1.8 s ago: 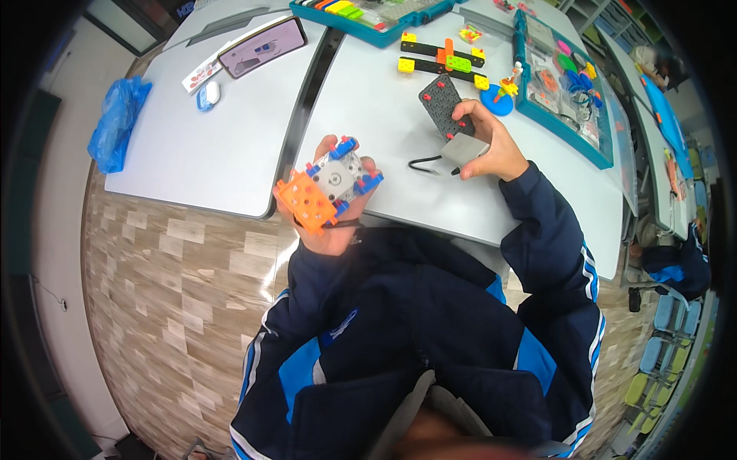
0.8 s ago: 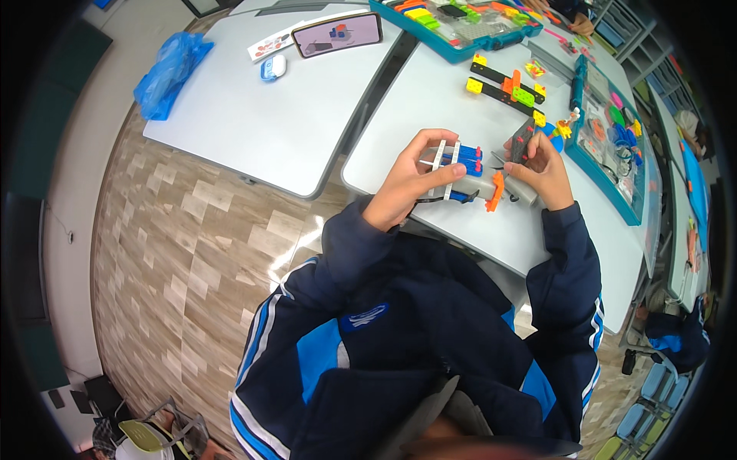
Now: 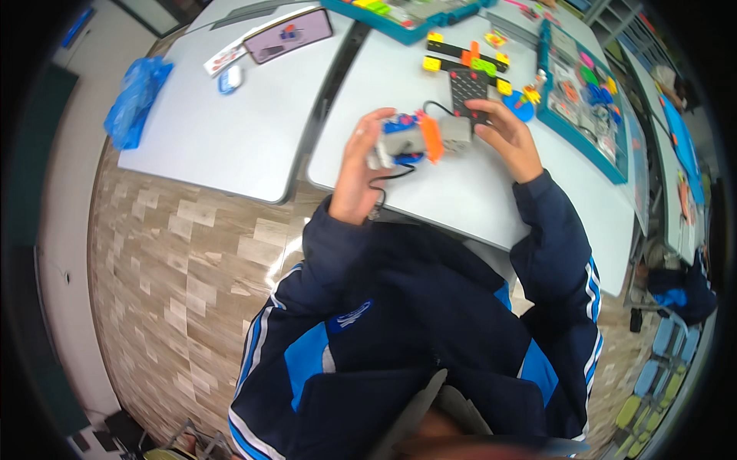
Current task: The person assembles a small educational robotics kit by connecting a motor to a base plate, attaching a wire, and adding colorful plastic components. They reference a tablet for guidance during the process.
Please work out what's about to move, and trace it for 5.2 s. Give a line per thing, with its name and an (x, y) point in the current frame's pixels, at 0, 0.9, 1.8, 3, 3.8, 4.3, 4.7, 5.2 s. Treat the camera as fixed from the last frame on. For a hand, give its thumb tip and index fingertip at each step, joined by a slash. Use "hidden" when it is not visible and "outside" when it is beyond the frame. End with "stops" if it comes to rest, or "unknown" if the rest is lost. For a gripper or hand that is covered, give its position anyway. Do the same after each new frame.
motor assembly with orange, blue and white plates: (409, 139) (369, 128) (412, 156) (421, 144) (421, 126) (406, 120) (432, 127) (458, 134)
black perforated plate with gray motor and cable: (465, 106) (493, 94) (484, 122) (478, 150) (473, 149) (469, 158) (473, 148) (494, 145)
left hand: (372, 121)/(393, 113) (317, 118)/(357, 102) (364, 114)/(429, 122) (381, 130)/(401, 122) (442, 153)/(410, 114) (432, 151)/(409, 112) (452, 165)/(420, 116) (448, 191)/(425, 111)
right hand: (474, 133)/(472, 107) (528, 111)/(491, 89) (507, 139)/(470, 103) (494, 160)/(453, 136) (487, 157)/(452, 130) (477, 175)/(448, 129) (465, 155)/(455, 121) (473, 160)/(462, 126)

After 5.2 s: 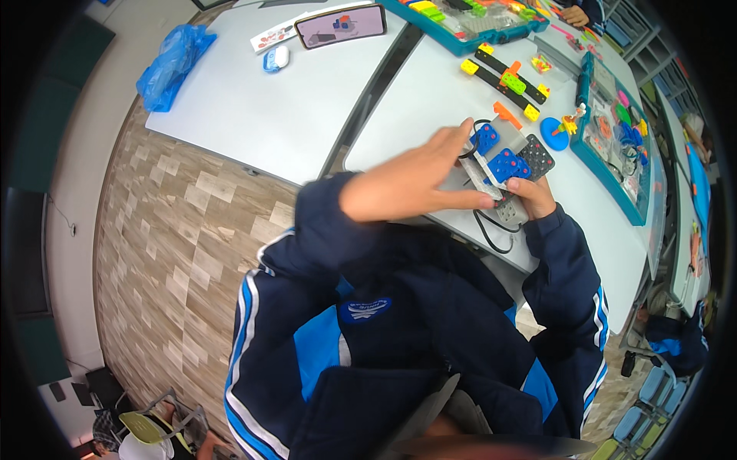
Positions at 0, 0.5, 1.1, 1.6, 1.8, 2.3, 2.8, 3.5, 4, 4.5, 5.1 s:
motor assembly with orange, blue and white plates: (497, 152) (488, 151) (487, 152) (486, 154) (485, 154) (484, 153) (485, 153) (480, 155) (462, 142) (467, 156) (480, 152)
black perforated plate with gray motor and cable: (529, 168) (521, 163) (519, 162) (518, 162) (518, 162) (518, 162) (519, 162) (512, 170) (519, 169) (500, 173) (507, 169)
left hand: (482, 205)/(470, 123) (319, 30)/(315, 9) (316, 28)/(318, 11) (322, 30)/(317, 11) (323, 31)/(318, 11) (316, 25)/(319, 9) (316, 26)/(319, 9) (474, 214)/(462, 135) (476, 185)/(459, 127) (473, 166)/(460, 130) (491, 162)/(470, 121)
right hand: (507, 179)/(499, 144) (503, 173)/(488, 147) (502, 171)/(488, 153) (502, 170)/(485, 151) (499, 174)/(488, 153) (499, 171)/(487, 152) (498, 173)/(486, 152) (483, 187)/(485, 154) (507, 159)/(497, 130) (485, 192)/(500, 119) (485, 199)/(494, 130)

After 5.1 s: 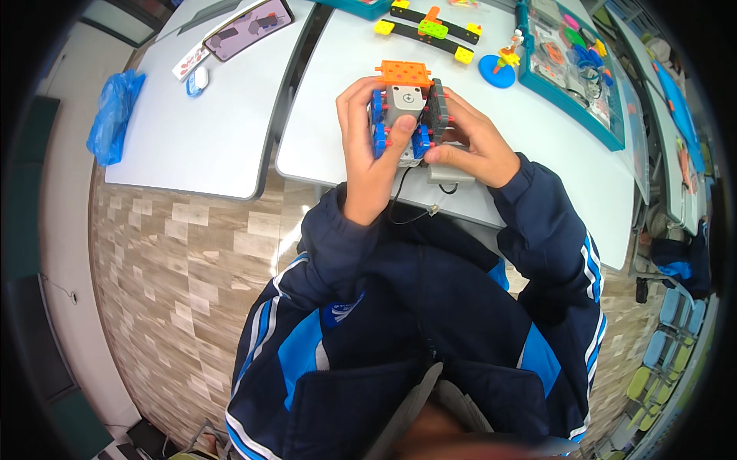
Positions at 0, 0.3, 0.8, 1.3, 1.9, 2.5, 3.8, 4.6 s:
motor assembly with orange, blue and white plates: (402, 113) (403, 113) (410, 112) (409, 114) (388, 110) (388, 123) (410, 129) (413, 135)
black perforated plate with gray motor and cable: (440, 122) (442, 120) (449, 119) (452, 127) (446, 139) (427, 137) (443, 125) (452, 124)
left hand: (416, 120)/(383, 83) (420, 120)/(385, 81) (426, 121)/(390, 80) (429, 128)/(389, 81) (401, 118)/(369, 85) (385, 117)/(389, 97) (419, 130)/(401, 104) (428, 151)/(400, 99)
right hand: (422, 161)/(417, 84) (424, 159)/(418, 86) (430, 162)/(416, 93) (433, 171)/(418, 91) (428, 157)/(434, 100) (447, 132)/(430, 104) (444, 131)/(444, 99) (461, 136)/(453, 121)

